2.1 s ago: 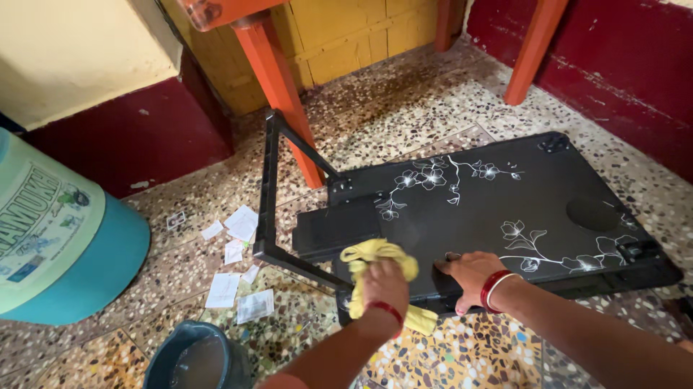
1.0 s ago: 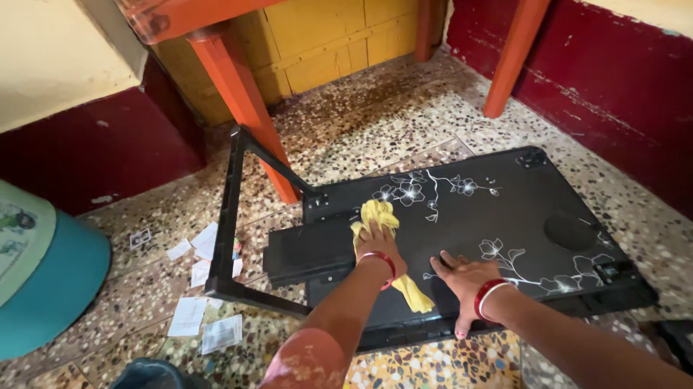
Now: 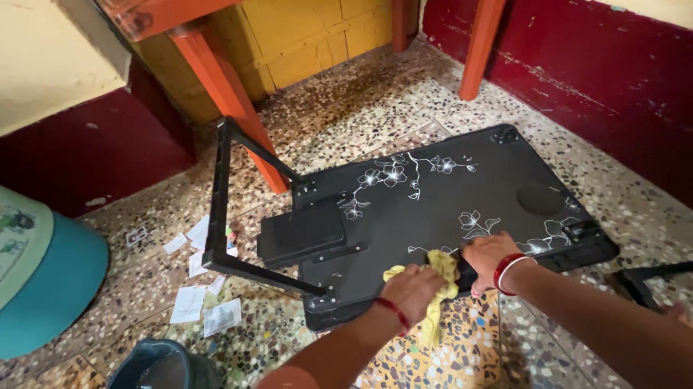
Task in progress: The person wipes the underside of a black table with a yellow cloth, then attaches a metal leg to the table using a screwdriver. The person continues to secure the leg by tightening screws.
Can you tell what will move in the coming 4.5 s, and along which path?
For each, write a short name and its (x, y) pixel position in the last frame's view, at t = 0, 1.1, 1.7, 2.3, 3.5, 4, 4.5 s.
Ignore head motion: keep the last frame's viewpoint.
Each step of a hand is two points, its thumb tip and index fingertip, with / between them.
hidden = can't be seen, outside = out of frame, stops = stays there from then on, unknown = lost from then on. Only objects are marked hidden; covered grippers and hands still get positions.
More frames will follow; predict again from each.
yellow cloth: (433, 285) (454, 293) (359, 320) (279, 298) (182, 178) (244, 188) (239, 148)
left hand: (420, 296)/(442, 285) (435, 309)/(455, 291) (333, 327)/(360, 312) (322, 283)/(320, 275) (214, 201)/(199, 176) (258, 188)/(236, 183) (249, 155)/(254, 148)
right hand: (477, 297)/(470, 258) (490, 282)/(470, 268) (494, 283)/(473, 264) (288, 268)/(276, 231) (251, 207)/(246, 208) (214, 248)/(238, 209) (231, 229)/(262, 196)

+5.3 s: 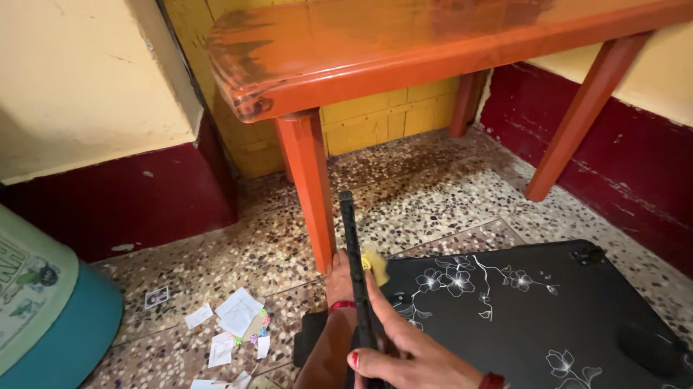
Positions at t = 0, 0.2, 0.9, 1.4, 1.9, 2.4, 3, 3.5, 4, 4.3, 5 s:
yellow cloth: (374, 266) (375, 270) (241, 326) (230, 384) (230, 384) (230, 384) (230, 384) (230, 384) hidden hidden hidden
silver screw: hidden hidden hidden hidden hidden hidden hidden outside (547, 379) hidden hidden
silver screw: hidden hidden hidden hidden hidden hidden hidden hidden outside (654, 378) hidden
left hand: (360, 266)/(350, 254) (359, 279)/(355, 265) (237, 316)/(229, 301) outside outside outside outside outside (525, 351)/(528, 349) (524, 341)/(528, 339) (543, 370)/(553, 348)
right hand: (362, 358)/(370, 280) (361, 349)/(375, 272) outside/(316, 334) outside outside outside outside outside (559, 366)/(562, 362) (561, 360)/(561, 359) outside

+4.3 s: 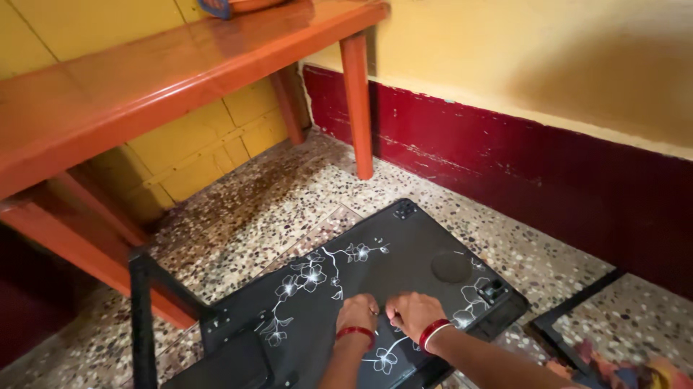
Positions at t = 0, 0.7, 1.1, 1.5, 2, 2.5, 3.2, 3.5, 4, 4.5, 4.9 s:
black U-shaped metal table leg: (563, 348) (563, 348) outside outside outside outside outside outside outside (569, 222) (524, 158)
silver screw: (394, 314) hidden hidden hidden (380, 327) stops
left hand: (371, 312)/(375, 309) (383, 332)/(388, 309) (400, 330)/(403, 308) (420, 328)/(420, 304) (423, 244)/(428, 236) (333, 195)/(369, 200) (417, 257)/(435, 240) (376, 182)/(392, 192) (421, 207)/(405, 201) (585, 304)/(542, 239) (566, 193)/(567, 191)
right hand: (392, 317)/(392, 316) (497, 306)/(499, 301) (539, 354)/(540, 320) (542, 304)/(551, 280) (573, 114)/(545, 112) (564, 69)/(523, 98) (662, 107)/(616, 99) (670, 60)/(618, 24) (551, 71)/(547, 94) (438, 119)/(449, 127) (479, 143)/(465, 144)

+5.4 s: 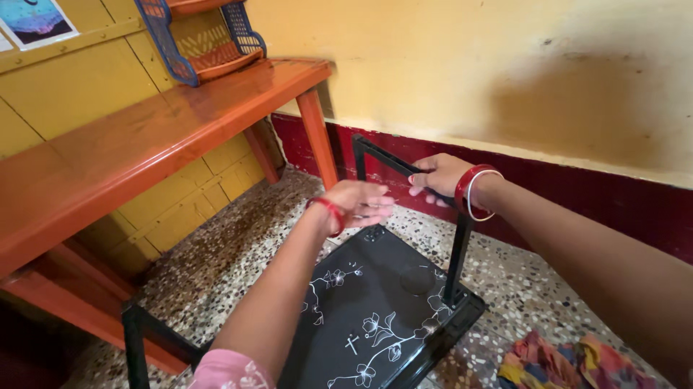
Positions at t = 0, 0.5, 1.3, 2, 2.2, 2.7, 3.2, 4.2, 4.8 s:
black U-shaped metal table leg: (412, 171) (403, 178) (404, 183) (418, 179) (424, 178) (430, 187) (418, 188) (420, 189) (408, 189)
left hand: (383, 187)/(388, 191) (342, 228)/(347, 231) (344, 245)/(346, 250) (348, 251)/(350, 252) (355, 250)/(356, 246) (369, 246)/(364, 233) (368, 249)/(365, 237) (379, 250)/(364, 230) (471, 302)/(458, 276)
right hand: (413, 180)/(410, 185) (405, 188)/(400, 186) (408, 193)/(406, 198) (423, 184)/(421, 190) (425, 184)/(423, 192) (430, 186)/(426, 186) (414, 190)/(402, 186) (421, 191)/(409, 191) (413, 185)/(407, 192)

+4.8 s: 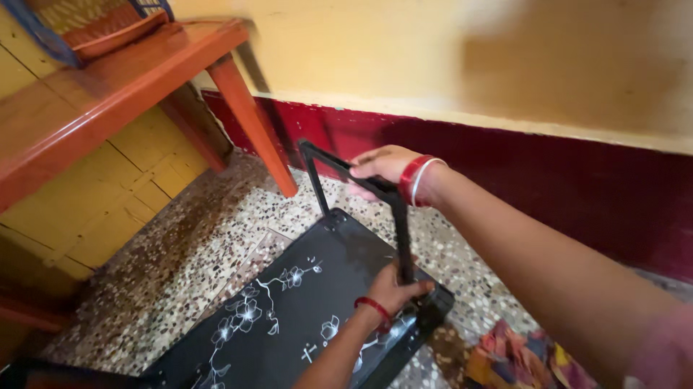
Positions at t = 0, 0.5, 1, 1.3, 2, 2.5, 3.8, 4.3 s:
black U-shaped metal table leg: (352, 173) (353, 184) (333, 190) (362, 181) (321, 234) (372, 180) (343, 195) (346, 193)
left hand: (429, 289)/(416, 260) (423, 280)/(410, 266) (420, 276)/(410, 271) (430, 274)/(421, 269) (423, 293)/(418, 282) (433, 283)/(424, 274) stops
right hand: (352, 172)/(347, 179) (367, 190)/(364, 190) (445, 301)/(432, 271) (433, 312)/(439, 278) (425, 294)/(440, 277) (430, 296)/(445, 279) (447, 300)/(443, 281) (443, 287)/(440, 278)

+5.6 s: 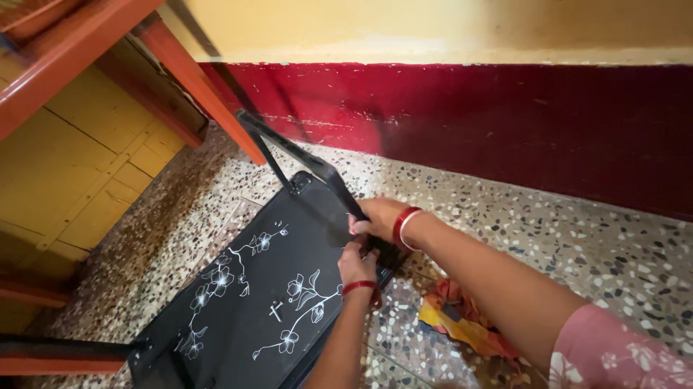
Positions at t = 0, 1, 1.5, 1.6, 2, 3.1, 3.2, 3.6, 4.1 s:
black folding table with white flower pattern: (260, 299) (260, 299) (264, 294) (265, 295) (258, 299) (177, 310) (172, 331) stops
black U-shaped metal table leg: (290, 147) (285, 145) (286, 137) (289, 136) (281, 142) (277, 142) (274, 144) (288, 151) (288, 151)
silver screw: (277, 307) (277, 307) (277, 307) (277, 307) (277, 307) (277, 307) (277, 307) (277, 307) (259, 316)
left hand: (376, 251)/(362, 242) (179, 342)/(183, 306) (97, 388)/(83, 376) outside/(69, 387) outside (279, 260)/(276, 258) (279, 266)/(277, 260) (265, 380)/(264, 355) (255, 326)/(253, 324)
right hand: (355, 233)/(356, 227) (327, 173)/(343, 136) (324, 165)/(301, 146) (325, 165)/(306, 147) (319, 172)/(290, 148) (302, 166)/(280, 133) (297, 170)/(273, 130) (291, 268)/(264, 256) (309, 279)/(293, 272)

